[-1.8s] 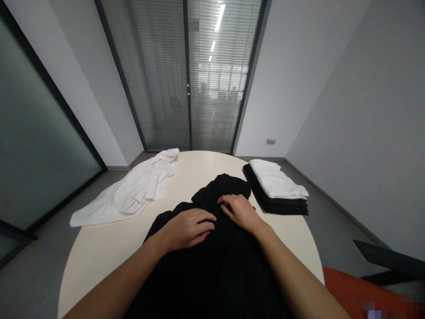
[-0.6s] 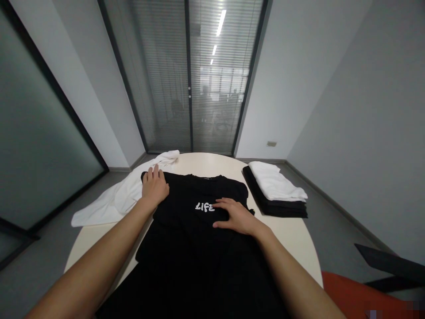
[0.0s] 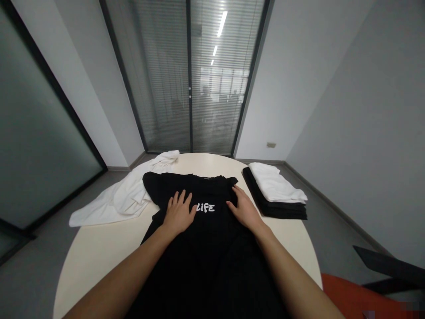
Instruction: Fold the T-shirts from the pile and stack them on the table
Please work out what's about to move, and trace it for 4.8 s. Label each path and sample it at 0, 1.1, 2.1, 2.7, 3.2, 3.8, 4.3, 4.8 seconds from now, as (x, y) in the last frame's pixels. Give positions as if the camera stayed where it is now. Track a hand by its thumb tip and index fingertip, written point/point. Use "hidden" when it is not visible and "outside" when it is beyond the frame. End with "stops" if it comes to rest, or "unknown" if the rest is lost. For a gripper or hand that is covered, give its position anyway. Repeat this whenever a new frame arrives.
black printed T-shirt: (206, 244) (205, 242) (204, 240) (205, 241) (204, 236) (204, 239) (203, 234) (200, 224)
left hand: (194, 206)/(191, 194) (194, 207)/(192, 196) (195, 208)/(194, 196) (196, 207)/(192, 194) (200, 198)/(195, 187) (163, 181)/(158, 174) (162, 170)/(162, 170) (169, 163)/(170, 159)
right hand: (229, 201)/(231, 187) (236, 191)/(234, 191) (234, 190)/(237, 181) (236, 188)/(232, 184) (235, 183)/(232, 178) (235, 188)/(243, 181) (238, 178)/(240, 178) (236, 165)/(238, 160)

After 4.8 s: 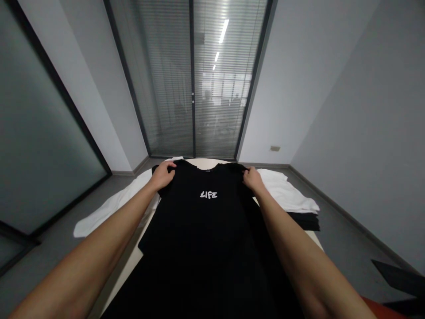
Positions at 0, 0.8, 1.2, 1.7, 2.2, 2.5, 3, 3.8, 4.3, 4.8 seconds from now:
black printed T-shirt: (206, 235) (203, 241) (204, 243) (204, 242) (206, 243) (206, 237) (203, 245) (204, 240) (204, 237) (205, 236)
left hand: (173, 170)/(175, 166) (189, 207)/(194, 203) (184, 208)/(190, 202) (181, 205)/(184, 200) (196, 213)/(196, 199) (194, 214)/(192, 199) (190, 211)/(192, 205) outside (234, 243)/(236, 230) (216, 218)/(217, 210)
right hand: (242, 171)/(244, 167) (202, 222)/(203, 220) outside outside outside (199, 299)/(190, 276) (215, 264)/(208, 256) (226, 213)/(224, 200) (245, 188)/(247, 181) (249, 176)/(248, 175)

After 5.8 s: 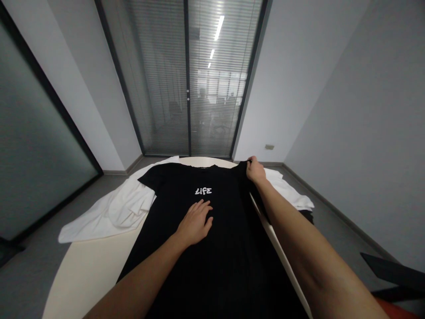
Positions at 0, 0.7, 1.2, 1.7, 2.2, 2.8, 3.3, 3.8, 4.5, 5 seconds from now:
right hand: (248, 162)/(249, 161) (242, 174)/(244, 167) (228, 184)/(223, 171) (241, 191)/(239, 187) (247, 190)/(244, 190) (229, 194)/(234, 190) (235, 183)/(237, 180) (238, 180)/(240, 181) (237, 188)/(242, 182) (218, 199)/(215, 184)

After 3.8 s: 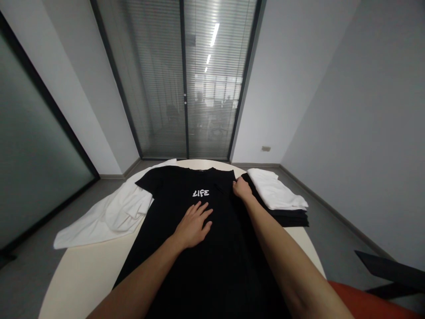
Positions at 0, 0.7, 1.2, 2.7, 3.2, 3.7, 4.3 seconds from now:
black printed T-shirt: (198, 239) (198, 240) (193, 241) (187, 241) stops
left hand: (210, 223)/(213, 211) (211, 223)/(213, 210) (207, 220)/(209, 212) (240, 304)/(235, 293) (221, 294)/(222, 297) outside outside
right hand: (235, 182)/(237, 183) (233, 189)/(238, 183) (215, 200)/(212, 186) (219, 211)/(212, 209) (218, 211)/(213, 211) (216, 215)/(210, 212) (216, 213)/(210, 208)

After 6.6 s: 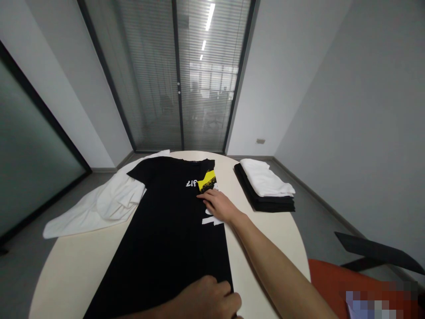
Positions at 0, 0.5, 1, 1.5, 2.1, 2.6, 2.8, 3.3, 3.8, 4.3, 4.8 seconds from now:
left hand: (238, 317)/(230, 315) outside outside/(227, 318) (226, 303)/(220, 292) (194, 306)/(202, 297) outside outside outside outside outside/(213, 314) (225, 318)/(241, 272)
right hand: (204, 201)/(197, 197) (204, 198)/(200, 199) (202, 202)/(196, 201) (202, 202)/(196, 197) (202, 203)/(196, 199) (202, 202)/(196, 199) (203, 202)/(195, 199) (201, 202)/(197, 202) (199, 203)/(195, 201) (196, 209)/(193, 194) (195, 211)/(192, 196)

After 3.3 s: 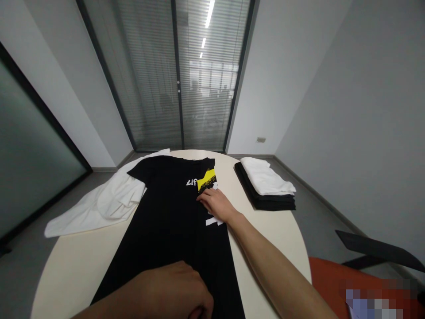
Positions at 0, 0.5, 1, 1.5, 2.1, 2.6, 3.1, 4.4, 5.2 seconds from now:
black printed T-shirt: (177, 228) (177, 227) (177, 228) (176, 229) (180, 227) (179, 219) (179, 211) (179, 221) (179, 224)
left hand: outside outside outside/(213, 312) (226, 316)/(241, 270) (209, 224)/(214, 219) (206, 222)/(211, 206) (206, 222)/(212, 204) (204, 218)/(203, 202) (229, 254)/(234, 255)
right hand: (202, 201)/(197, 200) (200, 202)/(196, 200) (197, 208)/(193, 193) (196, 209)/(192, 195) (207, 194)/(202, 189) (214, 172)/(213, 169) unknown

